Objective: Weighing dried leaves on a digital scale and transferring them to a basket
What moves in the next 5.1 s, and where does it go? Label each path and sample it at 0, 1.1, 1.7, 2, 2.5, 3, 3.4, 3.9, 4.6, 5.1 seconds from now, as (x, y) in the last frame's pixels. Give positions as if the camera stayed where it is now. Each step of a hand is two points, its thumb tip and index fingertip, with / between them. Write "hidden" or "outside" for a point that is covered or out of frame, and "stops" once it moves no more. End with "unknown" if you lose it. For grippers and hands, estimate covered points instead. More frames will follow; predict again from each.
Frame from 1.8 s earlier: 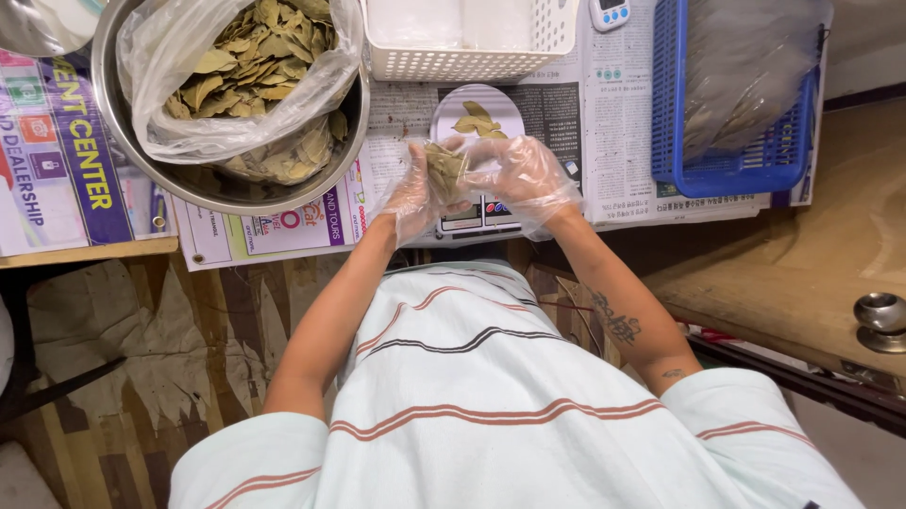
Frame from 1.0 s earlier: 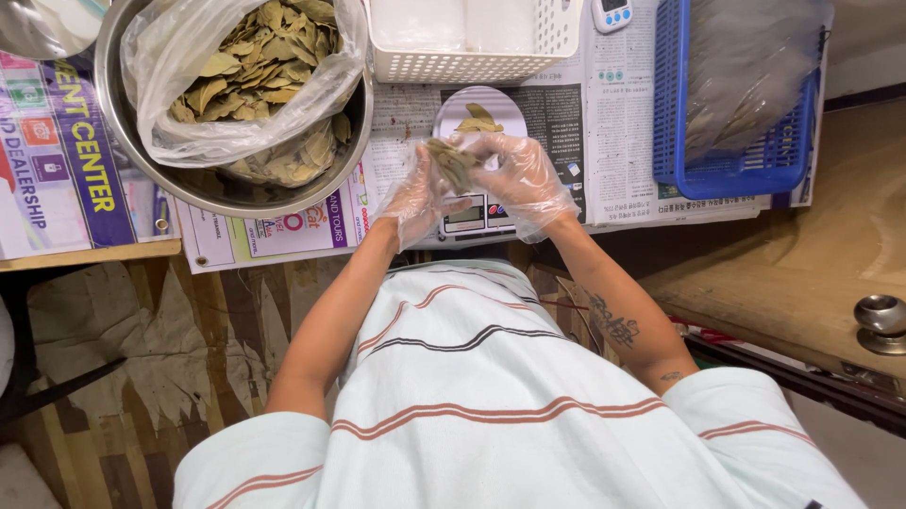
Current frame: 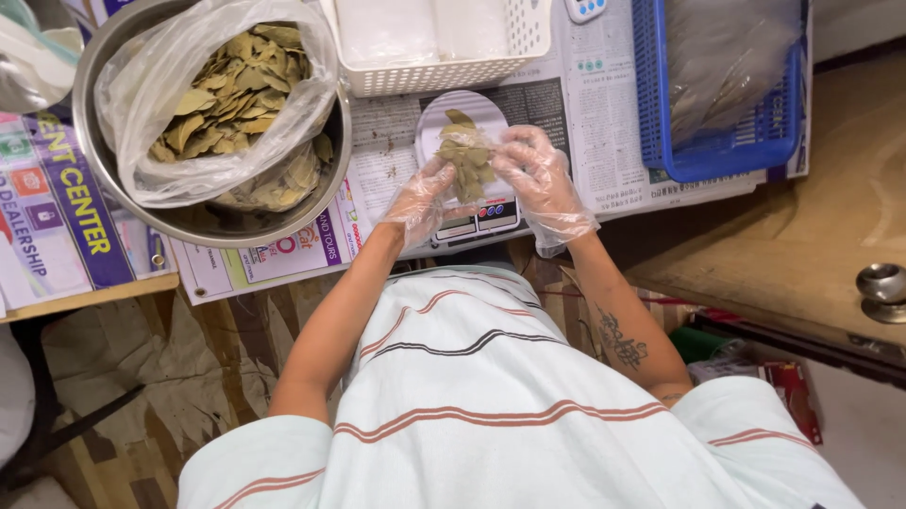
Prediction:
small clear bag filled with bay leaves: (467, 160) (573, 178) (592, 172) (594, 152) (652, 157) (647, 140) (652, 125) (626, 129) (611, 71) (622, 78)
left hand: (459, 165)/(453, 147) (557, 188)/(553, 166) (591, 193)/(567, 168) (585, 168)/(570, 164) (622, 181)/(622, 134) (642, 161)/(636, 153) (644, 128)/(643, 126) (619, 130)/(618, 121) (563, 59)/(617, 19) (553, 69)/(609, 18)
right hand: (492, 156)/(494, 147) (582, 178)/(603, 174) (633, 179)/(630, 175) (624, 186)/(657, 155) (682, 159)/(684, 154) (651, 149)/(664, 137) (673, 124)/(677, 111) (607, 143)/(644, 129) (601, 75)/(628, 79) (607, 81)/(634, 91)

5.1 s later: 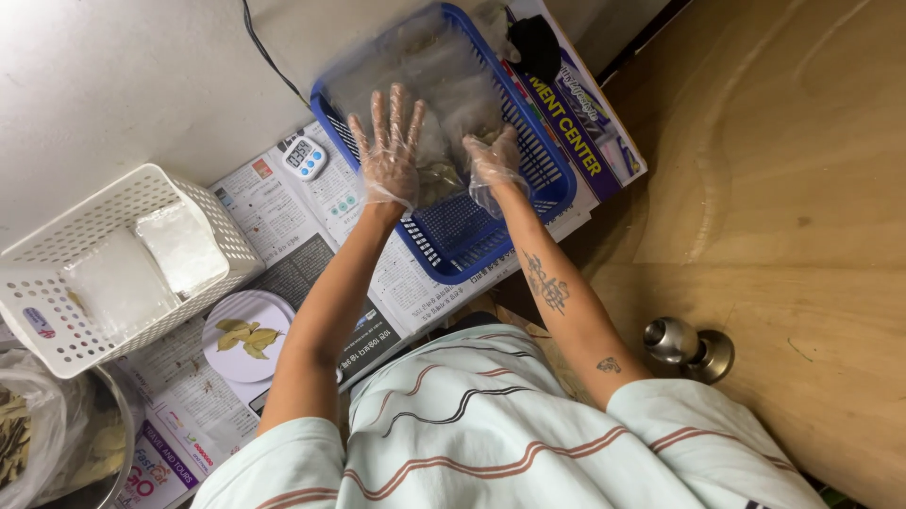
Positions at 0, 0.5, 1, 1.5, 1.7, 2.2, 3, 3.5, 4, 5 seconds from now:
small empty clear plastic bag: hidden hidden hidden hidden hidden hidden hidden (100, 306) (111, 291) (146, 455)
left hand: (402, 163)/(421, 102) (438, 185)/(406, 110) (428, 174)/(413, 112) (420, 118)/(379, 65) (418, 110)/(375, 59) (427, 168)/(408, 115) (233, 385)/(233, 383) (196, 415)/(205, 430) (155, 454)/(167, 471) (135, 451)/(125, 447)
right hand: (466, 140)/(504, 130) (473, 159)/(508, 122) (460, 152)/(465, 112) (429, 116)/(414, 78) (435, 121)/(426, 78) (472, 128)/(487, 85) (240, 329)/(214, 337) (131, 333)/(109, 306) (108, 288)/(112, 289) (146, 442)/(148, 417)

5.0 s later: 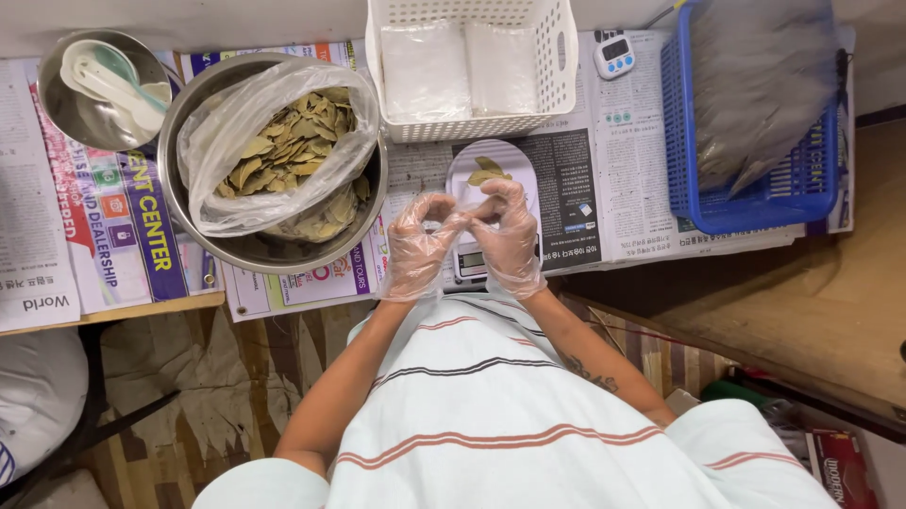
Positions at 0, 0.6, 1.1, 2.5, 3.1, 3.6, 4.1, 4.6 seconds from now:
small empty clear plastic bag: (463, 223) (447, 227) (440, 224) (446, 228) (385, 245) (381, 265) (378, 267) (386, 260)
left hand: (471, 213)/(455, 205) (441, 211)/(442, 212) (428, 203)/(429, 220) (453, 238)/(464, 192) (399, 258)/(332, 209) (394, 272)/(332, 235) (386, 276)/(336, 244) (398, 269)/(348, 231)
right hand: (457, 213)/(484, 191) (441, 210)/(461, 192) (462, 222)/(460, 223) (474, 200)/(426, 209) (379, 190)/(372, 183) (341, 170)/(303, 111) (321, 148)/(326, 146) (342, 112)/(343, 129)

